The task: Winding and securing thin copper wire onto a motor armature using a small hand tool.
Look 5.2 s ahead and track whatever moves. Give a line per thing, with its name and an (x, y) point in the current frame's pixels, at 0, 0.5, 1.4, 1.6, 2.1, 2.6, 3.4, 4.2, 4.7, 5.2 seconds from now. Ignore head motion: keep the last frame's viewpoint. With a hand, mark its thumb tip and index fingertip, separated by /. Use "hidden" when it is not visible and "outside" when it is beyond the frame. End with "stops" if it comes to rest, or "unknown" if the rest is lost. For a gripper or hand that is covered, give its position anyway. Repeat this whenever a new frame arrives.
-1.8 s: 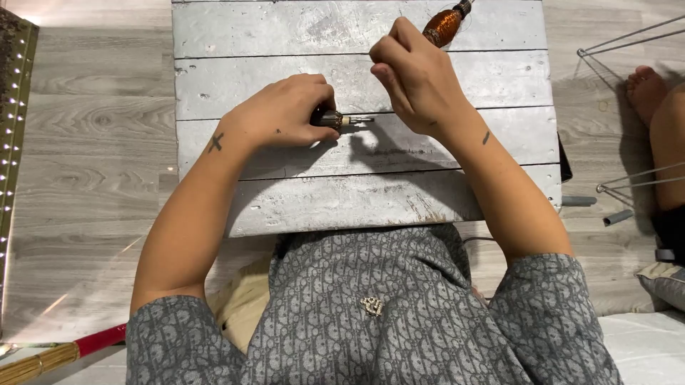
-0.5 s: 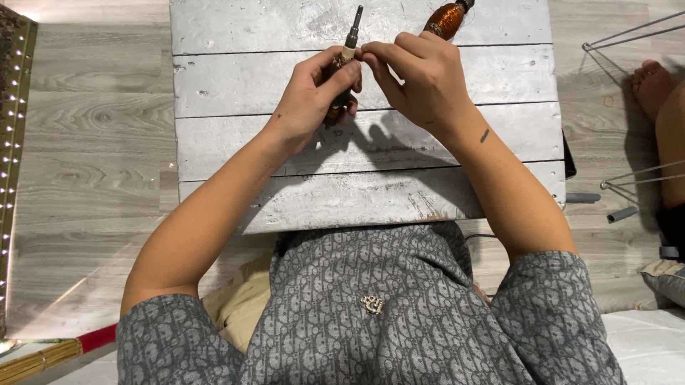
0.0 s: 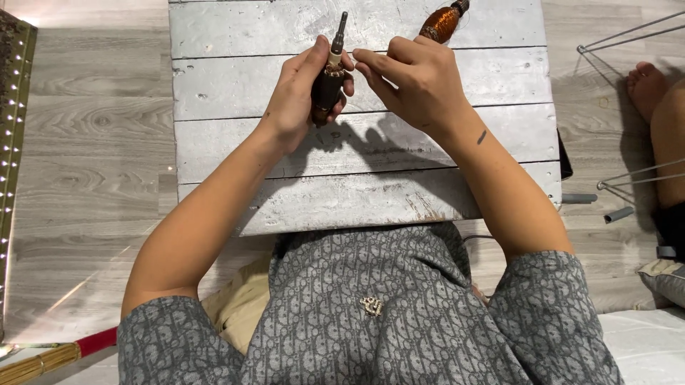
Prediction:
dark motor armature with steel shaft: (329, 83) (334, 83) (334, 82) (336, 83) (329, 86) (334, 94) (341, 95) stops
left hand: (323, 38)/(350, 68) (337, 48)/(349, 75) (335, 48)/(357, 73) (338, 50)/(350, 85) (359, 77)/(345, 92) (357, 86)/(362, 94) (345, 73)/(356, 92) (355, 100)/(358, 103) (360, 96)/(364, 100) (355, 96)/(356, 97)
right hand: (362, 63)/(354, 55) (350, 74)/(357, 55) (355, 78)/(357, 80) (352, 77)/(351, 83) (362, 69)/(363, 72) (363, 71)/(367, 78) (359, 70)/(355, 71) (360, 74)/(356, 77) stops

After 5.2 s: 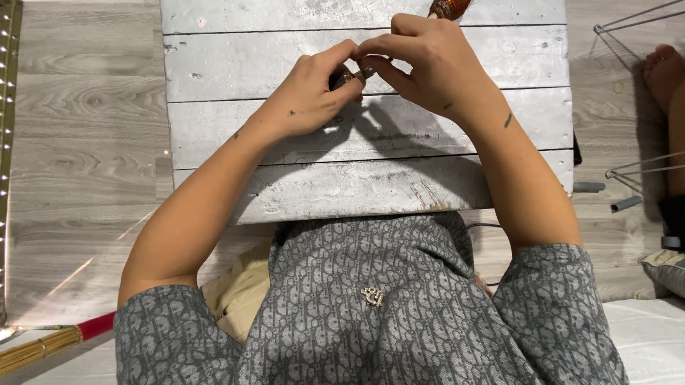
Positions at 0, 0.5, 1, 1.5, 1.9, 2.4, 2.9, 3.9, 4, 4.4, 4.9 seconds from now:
dark motor armature with steel shaft: (341, 80) (341, 76) (343, 83) (332, 77) (329, 75) (323, 69) (320, 67) (325, 98) (328, 114) (334, 98) (325, 77)
left hand: (359, 77)/(360, 78) (359, 64)/(360, 76) (352, 54)/(353, 90) (342, 43)/(347, 68) (338, 41)/(355, 53) (327, 28)/(348, 47) (330, 31)/(329, 29) (343, 83)/(335, 57) (353, 104)/(348, 78) (353, 88)/(344, 71) (342, 41)/(326, 34)
right hand: (367, 58)/(361, 53) (363, 52)/(366, 52) (356, 53)/(364, 52) (361, 54)/(344, 50) (363, 55)/(357, 55) (370, 50)/(352, 44) (368, 63)/(358, 62) (369, 73)/(374, 72) (366, 84)/(366, 81) (368, 85)/(372, 89) (370, 54)/(369, 56)

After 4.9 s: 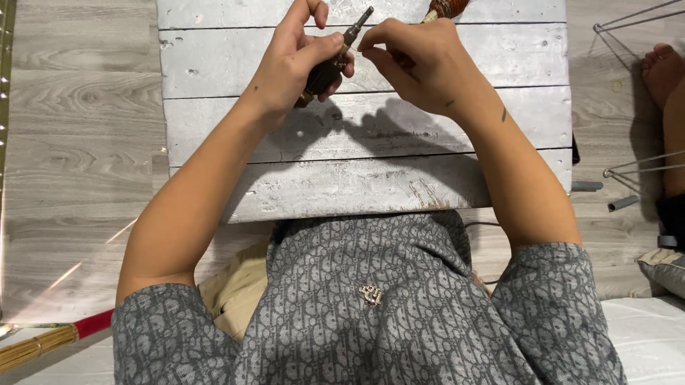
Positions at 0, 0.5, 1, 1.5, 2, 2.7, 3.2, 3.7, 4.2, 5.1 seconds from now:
dark motor armature with steel shaft: (323, 73) (330, 110) (317, 56) (317, 71) (319, 68) (321, 82) (320, 84) (322, 97) (326, 75) (337, 101)
left hand: (340, 36)/(324, 29) (359, 109)/(344, 87) (336, 45)/(320, 52) (345, 66)/(315, 70) (332, 58)/(317, 62) (342, 59)/(322, 45) (343, 75)/(327, 65) (346, 77)/(329, 54) (344, 64)/(332, 60) (359, 106)/(343, 90)
right hand: (369, 50)/(368, 52) (361, 70)/(371, 76) (349, 74)/(356, 77) (355, 51)/(364, 62) (357, 66)/(352, 71) (364, 45)/(355, 51) (356, 66)/(355, 68) (361, 48)/(359, 57) (354, 67)/(361, 76) (366, 64)/(357, 68)

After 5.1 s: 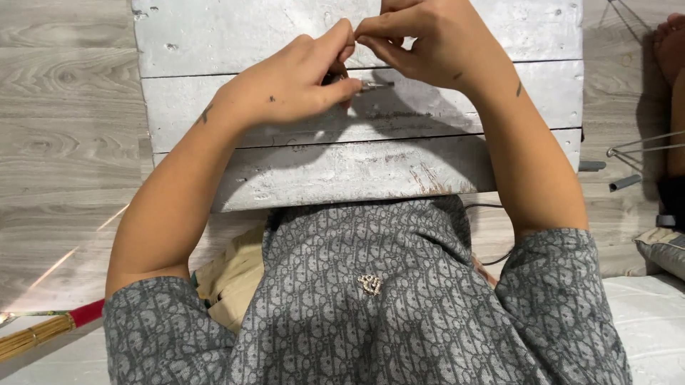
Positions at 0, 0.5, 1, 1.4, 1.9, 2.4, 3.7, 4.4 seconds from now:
dark motor armature with steel shaft: (333, 79) (301, 41) (313, 92) (317, 71) (310, 56) (322, 60) (334, 77) (323, 49)
left hand: (357, 84)/(340, 67) (320, 6)/(322, 30) (349, 73)/(326, 61) (335, 39)/(327, 48) (332, 25)/(319, 27) (334, 38)/(321, 48) (350, 58)/(336, 60) (334, 4)/(344, 26)
right hand: (365, 36)/(355, 41) (358, 33)/(341, 30) (359, 28)/(361, 39) (348, 40)/(362, 46) (355, 18)/(356, 33) (353, 21)/(363, 35) (363, 26)/(360, 28) (355, 9)/(342, 3)

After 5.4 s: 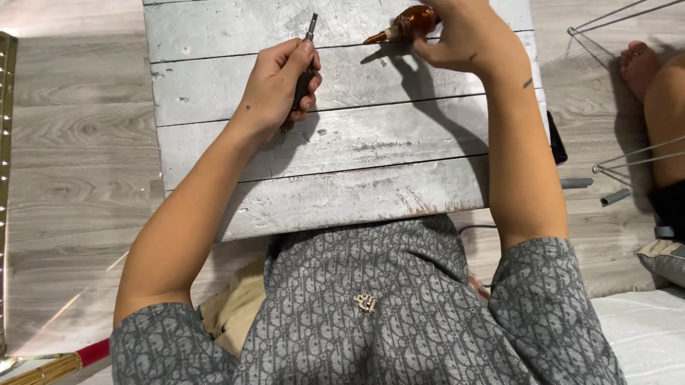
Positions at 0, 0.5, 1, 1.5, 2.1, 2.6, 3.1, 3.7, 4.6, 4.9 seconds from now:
dark motor armature with steel shaft: (301, 81) (278, 69) (227, 40) (179, 29) (165, 34) (162, 32) (158, 33) (153, 29) (302, 75) (319, 109)
copper-wound motor armature: (417, 22) (415, 23) (429, 19) (430, 16) (424, 12) (421, 16) (418, 19) (422, 14) (440, 16) (440, 16)
left hand: (312, 42)/(315, 72) (281, 20)/(289, 45) outside/(220, 10) outside/(158, 5) (134, 9)/(141, 9) (136, 6)/(141, 10) (125, 8)/(134, 8) outside (327, 33)/(314, 42) (348, 108)/(324, 102)
right hand: (421, 40)/(425, 26) (412, 42)/(402, 18) (429, 34)/(433, 29) (435, 33)/(434, 26) (449, 38)/(389, 15) (389, 27)/(390, 17) (387, 17)/(389, 19) (387, 21)/(389, 19) (332, 57)/(332, 68) (339, 62)/(341, 67)

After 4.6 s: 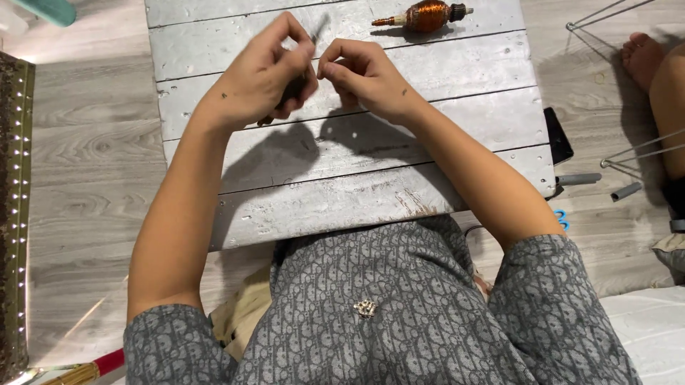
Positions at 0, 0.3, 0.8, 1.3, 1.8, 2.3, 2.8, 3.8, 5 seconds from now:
dark motor armature with steel shaft: (293, 86) (313, 117) (300, 86) (303, 107) (295, 89) (308, 106) (295, 86) (295, 91) (286, 73)
left hand: (314, 45)/(303, 54) (341, 115)/(317, 110) (312, 101)/(300, 78) (319, 125)/(309, 103) (313, 99)/(297, 82) (322, 122)/(311, 95) (309, 96)/(291, 76) (310, 102)/(292, 81) (297, 81)/(275, 49)
right hand: (322, 67)/(323, 78) (330, 72)/(333, 76) (318, 89)/(314, 92) (327, 74)/(324, 78) (324, 90)/(325, 93) (328, 71)/(325, 78) (322, 85)/(317, 90) (318, 81)/(314, 82) (326, 76)/(319, 79)

